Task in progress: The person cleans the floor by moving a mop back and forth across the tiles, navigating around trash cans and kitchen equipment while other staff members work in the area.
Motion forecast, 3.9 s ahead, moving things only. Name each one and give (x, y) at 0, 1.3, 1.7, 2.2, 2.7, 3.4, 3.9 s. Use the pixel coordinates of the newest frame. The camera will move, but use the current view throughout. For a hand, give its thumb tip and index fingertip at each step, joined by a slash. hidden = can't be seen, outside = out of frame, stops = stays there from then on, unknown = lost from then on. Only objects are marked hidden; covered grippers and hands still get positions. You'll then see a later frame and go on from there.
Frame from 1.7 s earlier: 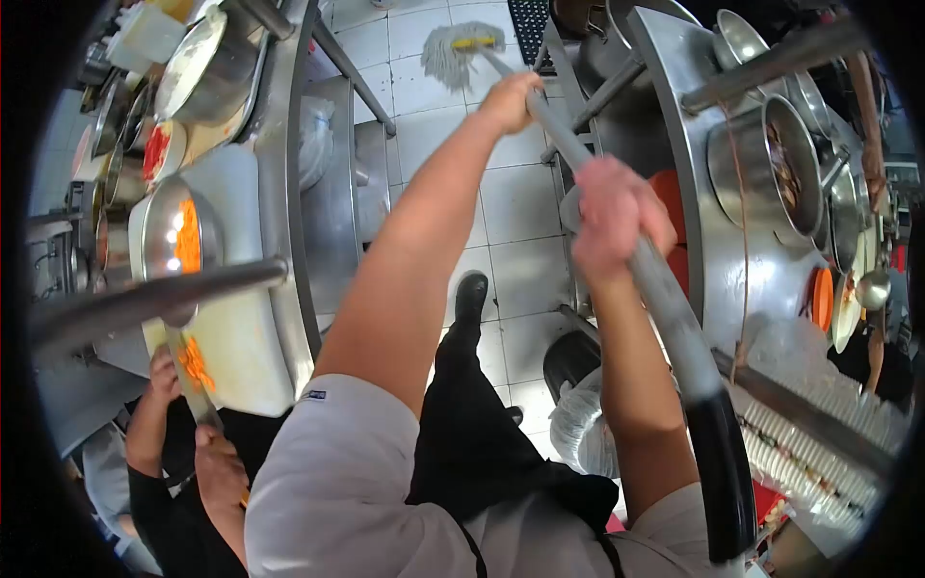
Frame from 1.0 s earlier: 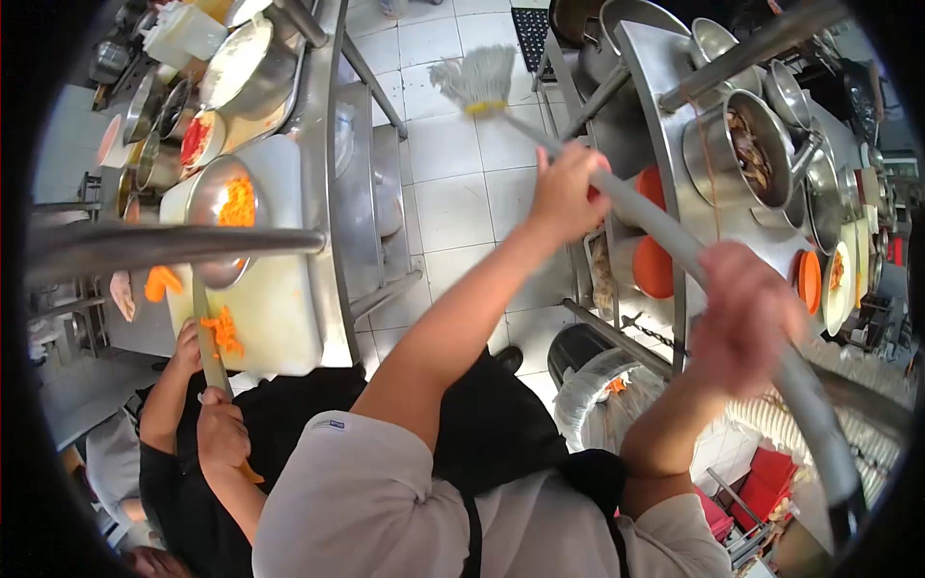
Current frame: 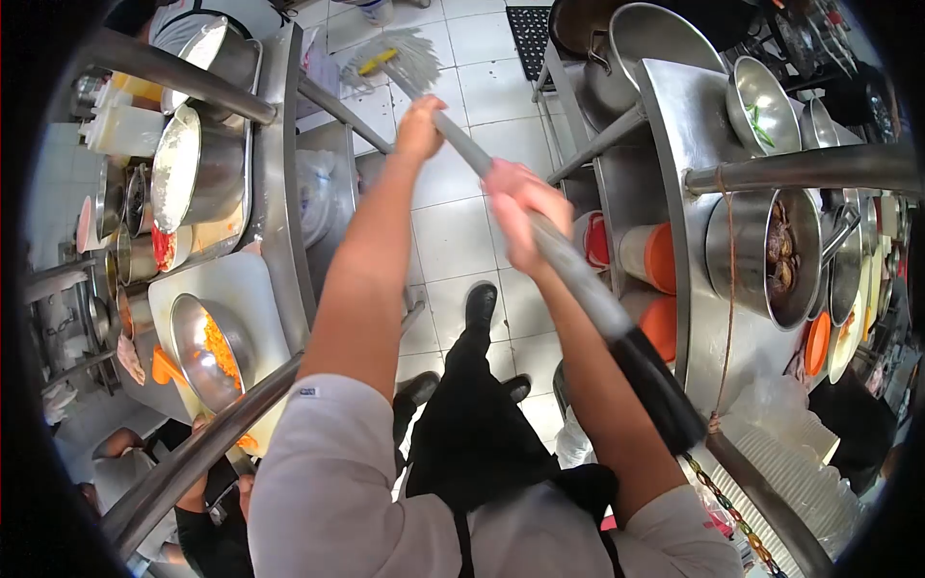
grey string mop with long handle: (441, 123) (537, 338) (592, 571) (576, 495) outside outside outside
left hand: (450, 126)/(444, 117) (566, 278)/(531, 278) (630, 492)/(612, 487) (598, 425)/(580, 421) outside (572, 532)/(558, 531) outside
right hand: (492, 209)/(507, 218) (622, 542)/(641, 525) unknown

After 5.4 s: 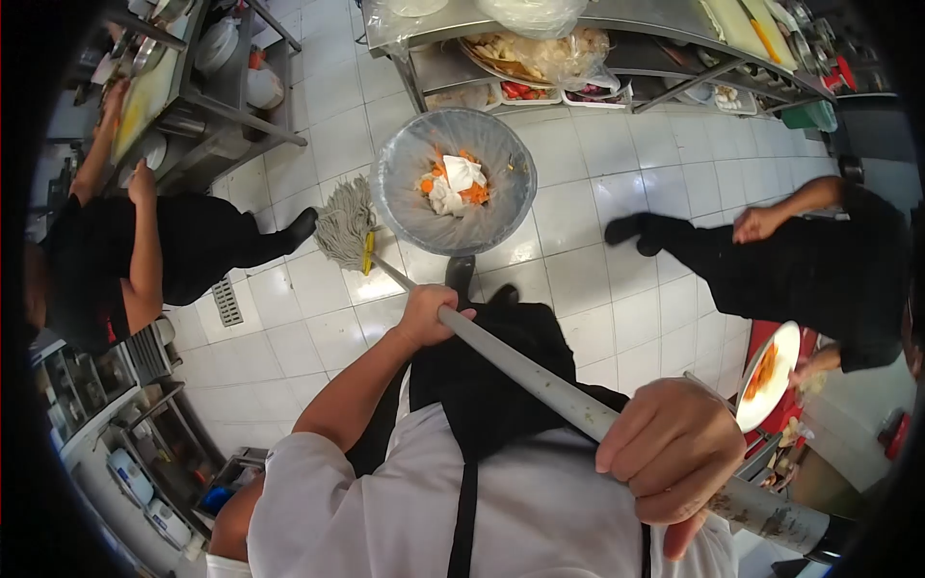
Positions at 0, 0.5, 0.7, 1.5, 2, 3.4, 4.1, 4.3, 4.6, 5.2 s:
grey string mop with long handle: (434, 309) (557, 274) (540, 287) (438, 287) (606, 281) (785, 219) (604, 406) (626, 401) (734, 334) (861, 195)
left hand: (472, 314)/(442, 314) (563, 260)/(542, 270) (563, 259)/(547, 271) (443, 276)/(429, 275) (581, 219)/(578, 240) (737, 167)/(734, 183) (580, 386)/(566, 393) (603, 382)/(593, 390) (685, 304)/(687, 318) (835, 163)/(831, 162)
right hand: (672, 548)/(650, 500) (867, 358)/(841, 327) (876, 375)/(858, 328) (599, 242)/(599, 234) (889, 174)/(854, 138) unknown

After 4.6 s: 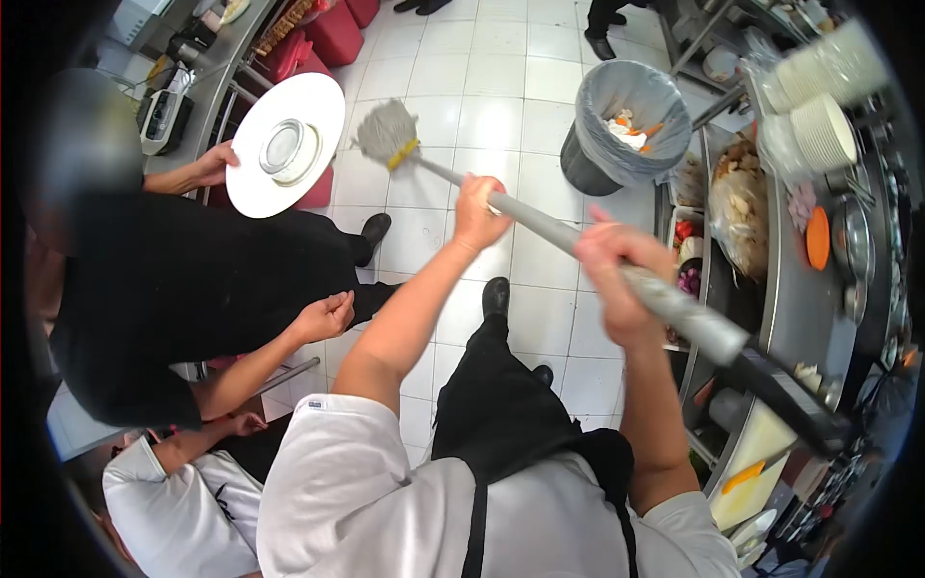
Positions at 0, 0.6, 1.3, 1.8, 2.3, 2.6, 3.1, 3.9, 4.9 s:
grey string mop with long handle: (491, 197) (629, 574) (547, 529) outside outside outside outside (412, 495) (319, 471)
left hand: (511, 209)/(499, 197) (635, 548)/(642, 537) (556, 479)/(568, 477) outside outside outside outside (437, 455)/(435, 449) (382, 434)/(372, 430)

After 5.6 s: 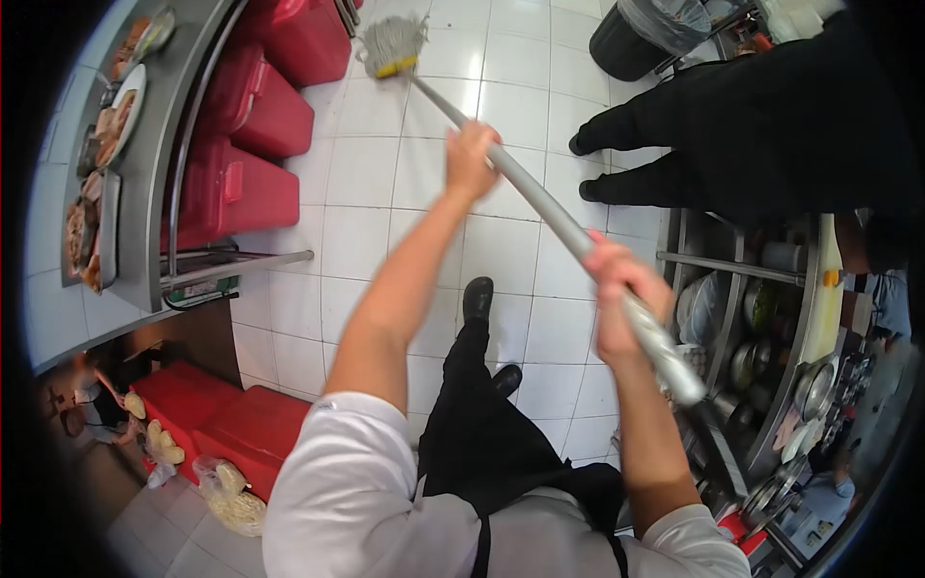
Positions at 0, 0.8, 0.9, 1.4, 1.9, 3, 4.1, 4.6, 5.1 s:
grey string mop with long handle: (488, 147) (485, 374) (441, 285) (542, 314) (666, 434) (672, 493) (331, 476) outside (285, 496)
left hand: (496, 158)/(498, 143) (503, 286)/(487, 291) (455, 233)/(445, 233) (545, 258)/(533, 246) (684, 404)/(678, 393) (645, 413)/(636, 407) (348, 417)/(336, 419) (446, 516)/(434, 525) (299, 443)/(292, 446)
right hand: (605, 280)/(607, 281) outside (602, 502)/(604, 492) (828, 530)/(806, 518) unknown

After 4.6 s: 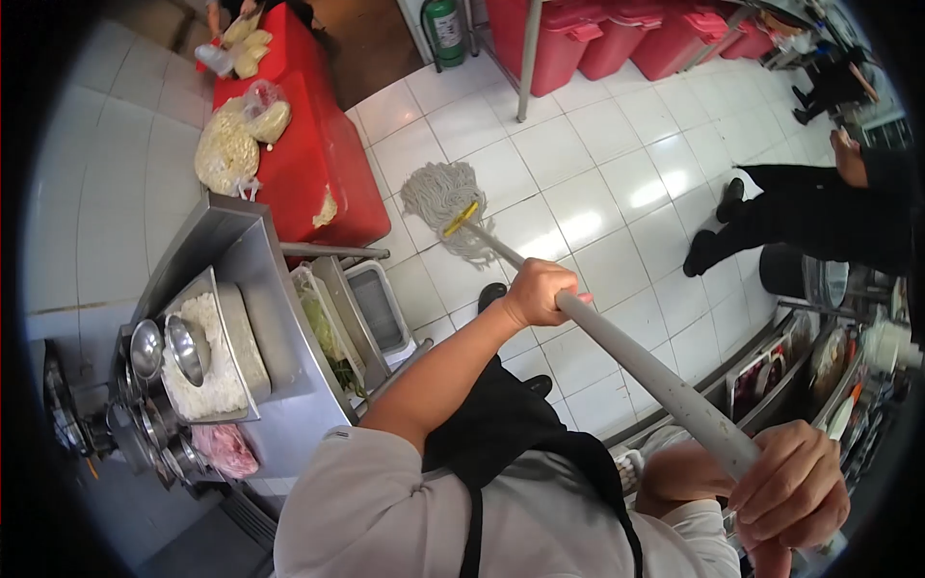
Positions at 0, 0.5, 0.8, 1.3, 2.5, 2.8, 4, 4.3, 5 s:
grey string mop with long handle: (549, 290) (422, 138) (411, 151) (550, 429) (503, 444) outside outside outside outside
left hand: (584, 296)/(556, 296) (439, 153)/(435, 146) (424, 170)/(418, 158) (570, 376)/(556, 365) (519, 375)/(500, 373) (543, 548)/(532, 541) outside outside outside
right hand: outside/(778, 535) (471, 200)/(481, 203) (443, 236)/(463, 236) outside outside outside outside outside outside

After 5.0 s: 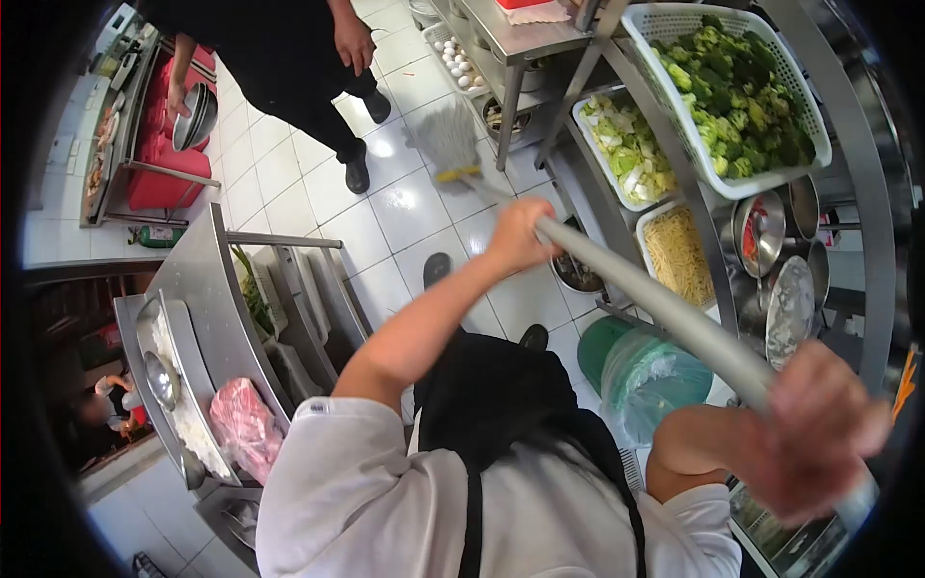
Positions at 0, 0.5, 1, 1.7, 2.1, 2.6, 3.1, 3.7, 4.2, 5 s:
grey string mop with long handle: (536, 223) (619, 435) (602, 367) (676, 485) (676, 473) (684, 492) (638, 486) (420, 284) (428, 365) (290, 117)
left hand: (557, 242)/(550, 221) (620, 449)/(618, 436) (582, 329)/(572, 323) (653, 421)/(641, 419) (659, 409)/(649, 407) (667, 415)/(655, 419) (627, 402)/(613, 409) (458, 254)/(448, 246) (501, 307)/(475, 306) (321, 128)/(318, 110)

